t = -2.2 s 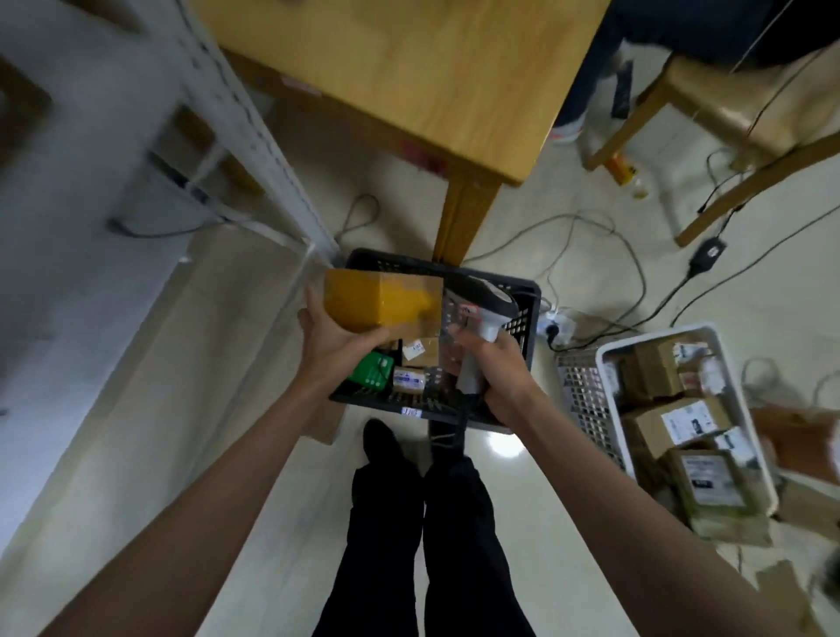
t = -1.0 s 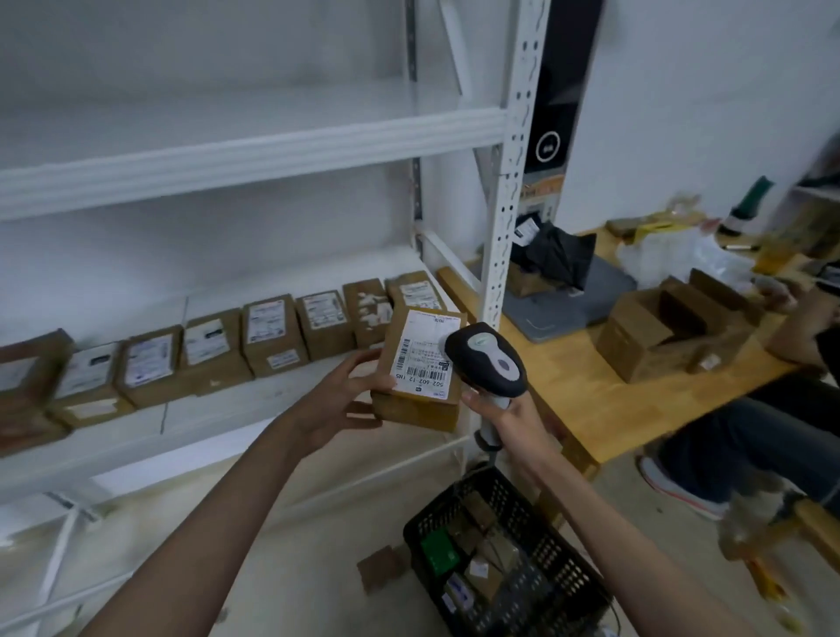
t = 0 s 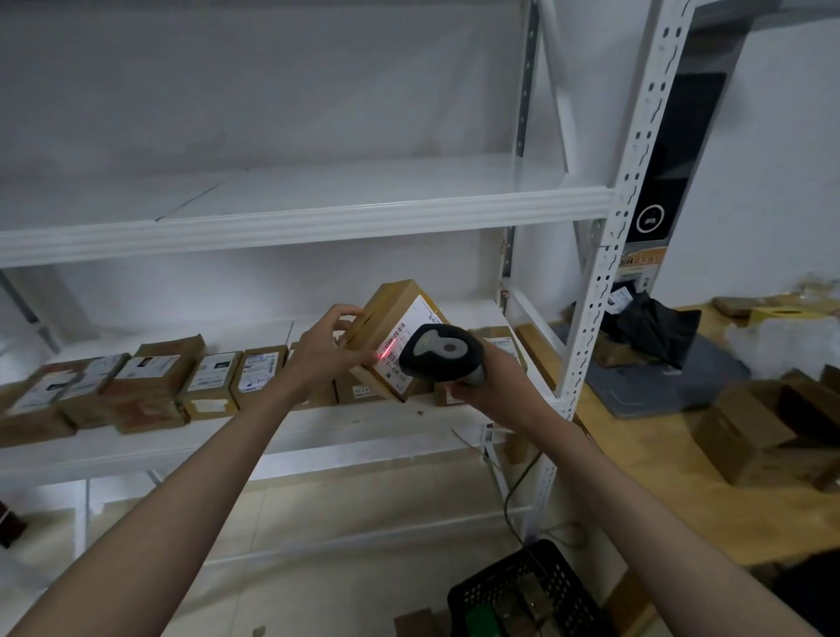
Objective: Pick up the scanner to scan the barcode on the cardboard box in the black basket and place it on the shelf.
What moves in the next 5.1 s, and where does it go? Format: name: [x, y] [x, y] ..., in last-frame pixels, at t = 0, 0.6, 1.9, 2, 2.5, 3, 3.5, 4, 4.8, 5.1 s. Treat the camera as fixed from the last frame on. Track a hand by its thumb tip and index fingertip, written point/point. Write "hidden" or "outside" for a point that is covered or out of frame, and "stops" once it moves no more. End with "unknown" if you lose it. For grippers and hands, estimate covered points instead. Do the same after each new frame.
black and gray barcode scanner: [444, 360] [591, 263] [602, 145] [603, 148] [631, 301] [678, 549] outside outside outside outside
larger yellow-taped cardboard box: [394, 339] [485, 242] [534, 144] [533, 146] [536, 167] stops
left hand: [381, 354]/[365, 312] [453, 264]/[431, 232] [552, 134]/[528, 145] [548, 137]/[520, 145] [587, 273]/[578, 273] [619, 500]/[609, 498] outside outside unknown
right hand: [447, 383]/[446, 355] [561, 283]/[563, 271] [577, 160]/[586, 160] [578, 164]/[587, 164] [606, 312]/[608, 310] [651, 552]/[652, 547] outside outside outside outside

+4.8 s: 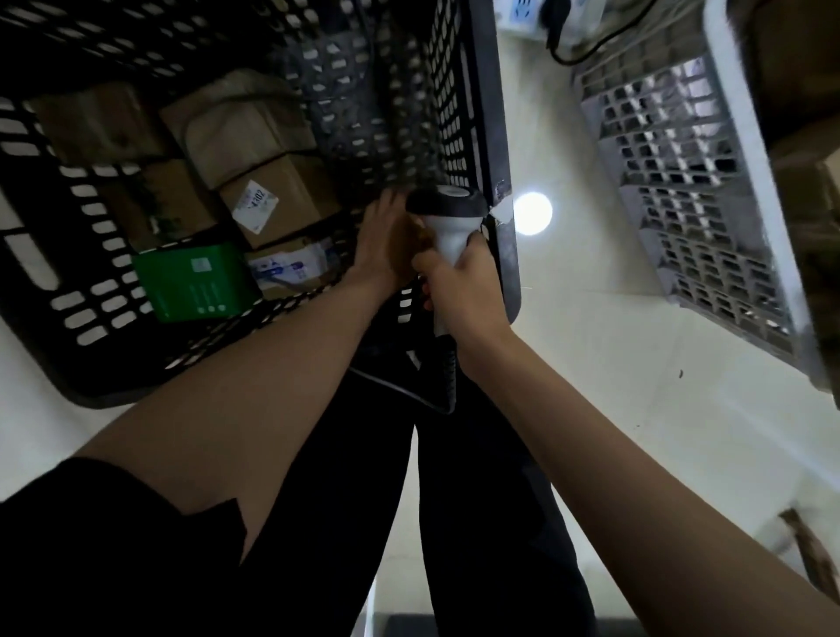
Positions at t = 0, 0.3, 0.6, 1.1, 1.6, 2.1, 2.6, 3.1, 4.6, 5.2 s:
black and gray barcode scanner: [450, 223] [450, 223] [458, 191] hidden hidden hidden hidden hidden hidden hidden
smaller yellow-taped cardboard box: [421, 232] [422, 231] [315, 179] hidden hidden hidden hidden hidden hidden hidden
right hand: [425, 261]/[441, 238] [423, 259]/[430, 240] [407, 252]/[412, 224] unknown

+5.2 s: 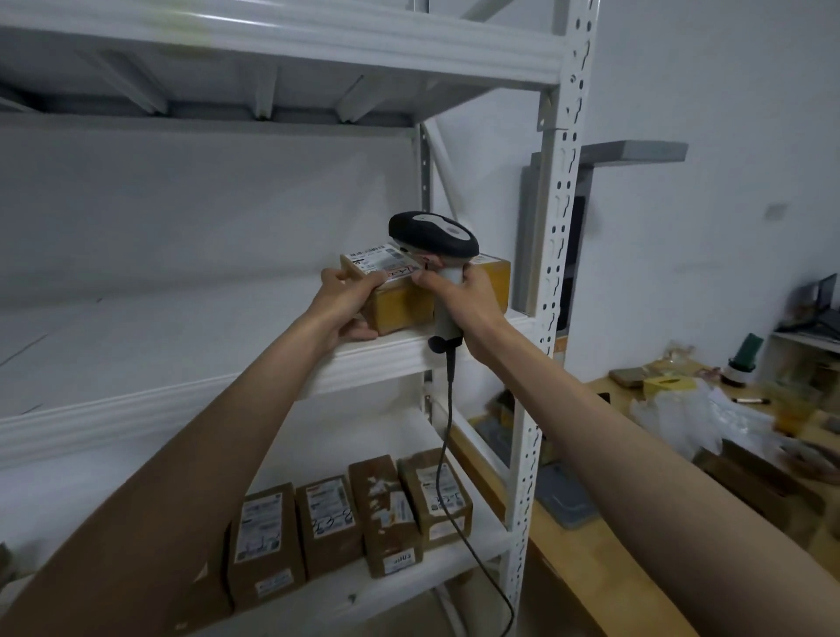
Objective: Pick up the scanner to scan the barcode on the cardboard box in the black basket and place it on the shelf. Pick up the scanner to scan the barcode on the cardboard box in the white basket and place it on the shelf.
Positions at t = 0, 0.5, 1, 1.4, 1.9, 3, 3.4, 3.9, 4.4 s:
black and gray barcode scanner: [438, 252] [434, 281] [498, 430] outside outside hidden hidden hidden hidden
smaller yellow-taped cardboard box: [390, 286] [393, 298] [409, 305] stops
left hand: [387, 268]/[356, 276] [389, 281]/[357, 283] [417, 440]/[404, 427] outside outside unknown
right hand: [414, 270]/[423, 262] [414, 304]/[424, 290] [471, 460]/[473, 441] outside outside unknown

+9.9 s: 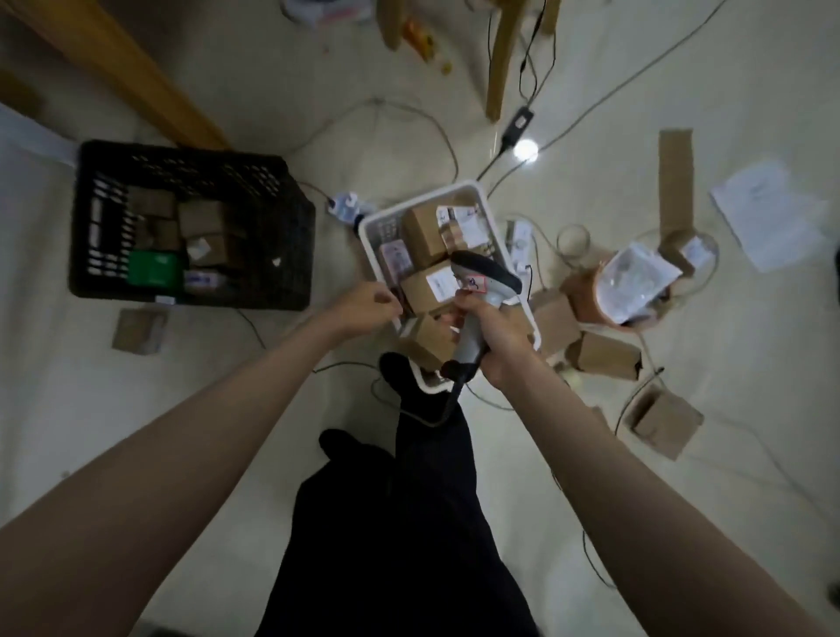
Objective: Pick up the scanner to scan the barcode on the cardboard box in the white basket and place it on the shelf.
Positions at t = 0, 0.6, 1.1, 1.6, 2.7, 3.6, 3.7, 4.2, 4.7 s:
black and gray barcode scanner: [483, 286] [467, 333] [468, 332] [445, 277] hidden hidden hidden hidden hidden
small brown box with white labels: [428, 340] [429, 337] [428, 340] [377, 318] hidden hidden hidden hidden hidden
left hand: [399, 305]/[399, 314] [423, 332]/[408, 318] [418, 337]/[405, 330] [370, 345]/[353, 325] unknown
right hand: [456, 309]/[458, 301] [447, 341]/[451, 342] [449, 341]/[452, 338] [420, 299]/[421, 292] unknown

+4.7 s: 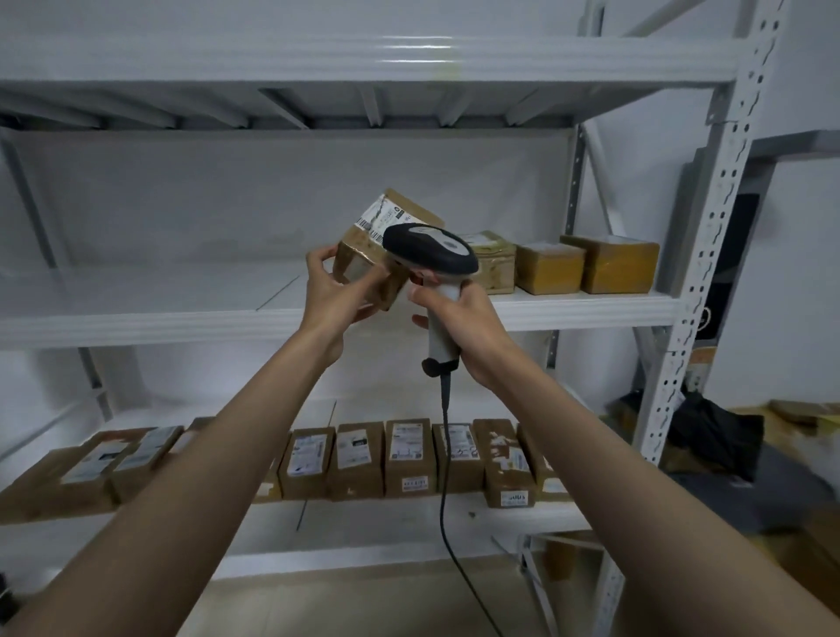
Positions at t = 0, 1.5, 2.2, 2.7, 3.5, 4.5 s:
black and gray barcode scanner: [433, 264] [444, 264] [654, 513] outside hidden hidden
small brown box with white labels: [387, 246] [408, 266] [450, 299] hidden hidden hidden
left hand: [389, 268]/[343, 247] [404, 277]/[377, 268] [532, 497]/[524, 486] outside unknown
right hand: [410, 289]/[416, 272] [424, 283]/[426, 271] [623, 538]/[616, 520] outside unknown

